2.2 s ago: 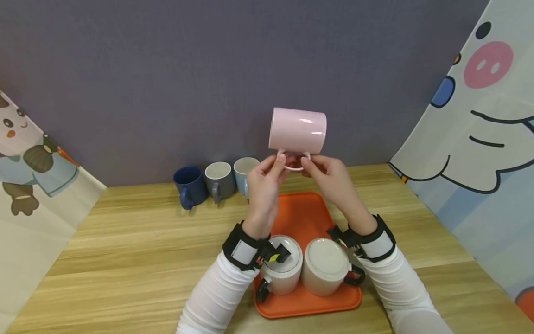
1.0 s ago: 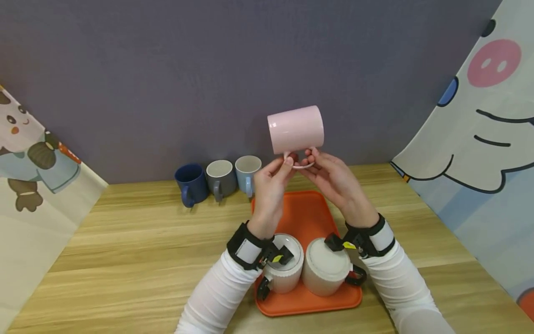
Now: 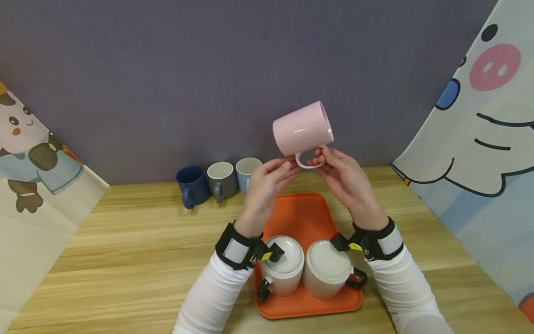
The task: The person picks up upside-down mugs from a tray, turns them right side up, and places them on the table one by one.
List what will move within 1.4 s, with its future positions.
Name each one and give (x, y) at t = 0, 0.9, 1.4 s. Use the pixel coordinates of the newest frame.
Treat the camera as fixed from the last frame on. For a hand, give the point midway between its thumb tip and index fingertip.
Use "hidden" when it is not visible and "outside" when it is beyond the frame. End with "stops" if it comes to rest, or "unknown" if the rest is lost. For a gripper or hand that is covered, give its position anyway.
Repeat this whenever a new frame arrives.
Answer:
pink mug: (303, 129) (309, 130) (298, 143)
left hand: (294, 161) (264, 159) (256, 171)
right hand: (326, 151) (322, 149) (308, 157)

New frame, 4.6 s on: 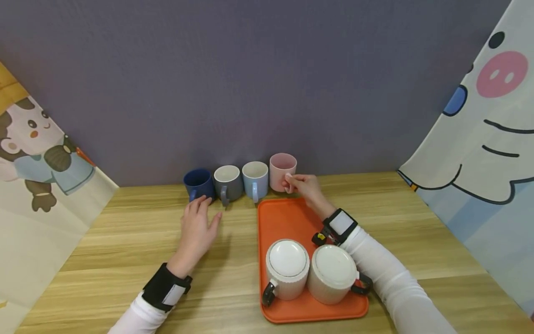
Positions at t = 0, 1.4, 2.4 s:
left hand: (216, 207) (195, 207) (201, 208)

